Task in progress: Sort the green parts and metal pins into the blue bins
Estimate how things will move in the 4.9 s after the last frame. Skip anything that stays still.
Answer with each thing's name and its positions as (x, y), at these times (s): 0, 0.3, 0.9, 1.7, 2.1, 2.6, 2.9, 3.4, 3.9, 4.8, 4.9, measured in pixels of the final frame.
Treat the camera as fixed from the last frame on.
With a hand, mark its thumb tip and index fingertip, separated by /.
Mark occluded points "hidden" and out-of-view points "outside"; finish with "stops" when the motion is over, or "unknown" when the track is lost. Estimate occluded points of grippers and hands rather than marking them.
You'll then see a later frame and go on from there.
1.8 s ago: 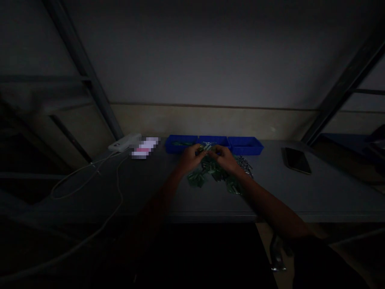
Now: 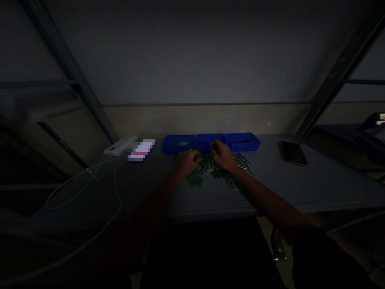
small green plastic bag: (199, 159) (196, 151) (204, 146) (203, 149) stops
left hand: (201, 159)/(201, 157) (191, 146)/(192, 148) (197, 145)/(199, 148) (200, 149)/(199, 153) (199, 149)/(199, 146) (200, 149)/(200, 151) (200, 152)/(200, 151) (201, 153)/(200, 155) (199, 149)/(199, 147) (196, 147)/(196, 143) (197, 147)/(196, 144)
right hand: (213, 150)/(209, 147) (220, 148)/(217, 147) (209, 146)/(211, 149) (209, 148)/(210, 149) (209, 147)/(211, 149) (210, 147)/(211, 149) (209, 147)/(211, 149) (209, 150)/(207, 151) (211, 148)/(210, 149) (207, 148)/(206, 151) (208, 147)/(207, 150)

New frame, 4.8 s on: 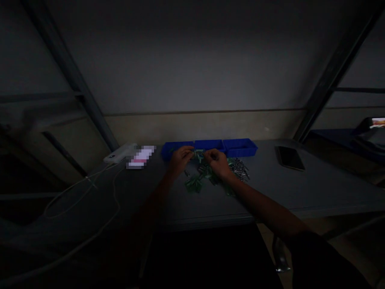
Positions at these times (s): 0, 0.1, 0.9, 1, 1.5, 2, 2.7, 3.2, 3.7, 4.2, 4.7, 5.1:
left hand: (195, 153)/(194, 149) (196, 154)/(195, 151) (194, 149)/(196, 152) (196, 154)/(197, 153) (197, 156)/(196, 154) (198, 155)/(196, 150) (199, 155)/(198, 154) (202, 164)/(205, 163) (194, 147)/(199, 160) (201, 159)/(201, 155) (199, 157)/(200, 151) (198, 157)/(198, 156)

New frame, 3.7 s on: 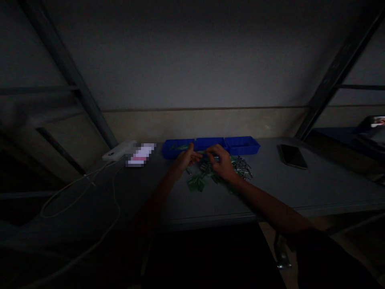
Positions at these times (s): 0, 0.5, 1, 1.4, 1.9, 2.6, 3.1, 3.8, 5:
small green plastic bag: (203, 153) (206, 152) (206, 153) (205, 154) (203, 153) (181, 143) (185, 147) stops
small green plastic bag: hidden hidden hidden hidden hidden (206, 165) (206, 165) (203, 158) (205, 154)
left hand: (196, 144)/(201, 157) (203, 156)/(203, 152) (201, 154)/(202, 148) (199, 154)/(200, 154) (199, 148)/(199, 152) (176, 142)/(174, 140) (190, 149)/(186, 142) (202, 161)/(203, 162) (201, 155)/(201, 154)
right hand: (208, 154)/(204, 154) (208, 154)/(206, 156) (203, 155)/(205, 159) (204, 154)/(205, 158) (208, 157)/(201, 151) (218, 151)/(212, 154) (215, 156)/(210, 153) (210, 153)/(208, 156) (213, 153)/(210, 154)

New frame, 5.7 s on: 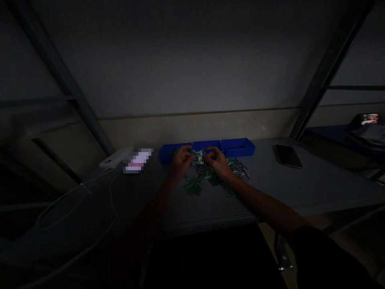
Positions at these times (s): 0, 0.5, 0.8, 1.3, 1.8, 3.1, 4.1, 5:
small green plastic bag: (199, 157) (200, 156) (198, 159) (182, 151) (178, 152) stops
small green plastic bag: hidden hidden hidden (204, 171) (204, 173) (201, 158) (201, 160) (193, 149)
left hand: (195, 156)/(192, 148) (190, 149)/(194, 159) (195, 152)/(195, 162) (182, 150)/(183, 153) (208, 183)/(206, 175) (197, 158)/(195, 159) (196, 159)/(196, 158) (189, 151)/(186, 152)
right hand: (204, 157)/(206, 150) (207, 155)/(208, 156) (210, 159)/(207, 159) (207, 158)/(204, 158) (208, 159)/(206, 161) (204, 155)/(208, 160) (203, 162)/(202, 164) (205, 155)/(204, 157)

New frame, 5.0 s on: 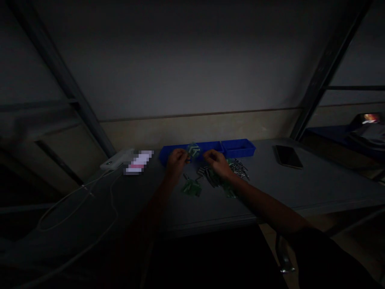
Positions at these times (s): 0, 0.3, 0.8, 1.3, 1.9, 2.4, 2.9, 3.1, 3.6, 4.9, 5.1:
small green plastic bag: (193, 150) (200, 155) (206, 157) (184, 147) (182, 152) (182, 153) (174, 154) stops
small green plastic bag: (192, 188) (192, 188) (192, 188) (192, 188) (192, 188) (186, 187) (189, 178) (194, 171) (196, 157) stops
left hand: (189, 152)/(186, 153) (195, 157)/(192, 156) (193, 152)/(197, 162) (180, 150)/(181, 152) (184, 156)/(180, 151) (186, 159)/(183, 153) (185, 153)/(186, 152) (181, 149)/(189, 153) (192, 156)/(191, 159) (197, 159)/(197, 158) (194, 154)/(195, 161)
right hand: (205, 156)/(204, 158) (209, 147)/(202, 155) (207, 155)/(205, 150) (207, 162)/(198, 157) (192, 189)/(189, 183) (187, 195)/(183, 178) (190, 176)/(188, 179) (197, 162)/(196, 168) (200, 157)/(203, 160) (202, 157)/(205, 158) (202, 157)/(203, 155)

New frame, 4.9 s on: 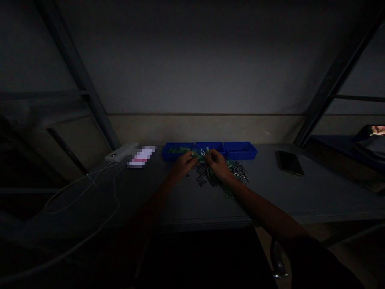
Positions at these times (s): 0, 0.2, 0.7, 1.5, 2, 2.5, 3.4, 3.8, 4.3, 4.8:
small green plastic bag: (202, 155) (201, 156) (203, 160) (197, 160) (192, 153) (196, 158) (199, 162) stops
left hand: (199, 158)/(199, 157) (196, 153)/(197, 160) (200, 156)/(200, 162) (197, 156)/(194, 150) (191, 150)/(189, 149) (196, 153)/(193, 153) (199, 158)/(198, 155) stops
right hand: (205, 156)/(207, 158) (204, 156)/(205, 155) (208, 156)/(209, 157) (206, 165)/(204, 163) (204, 171)/(199, 170) (195, 174)/(195, 161) (201, 161)/(201, 164) (201, 163)/(203, 165) stops

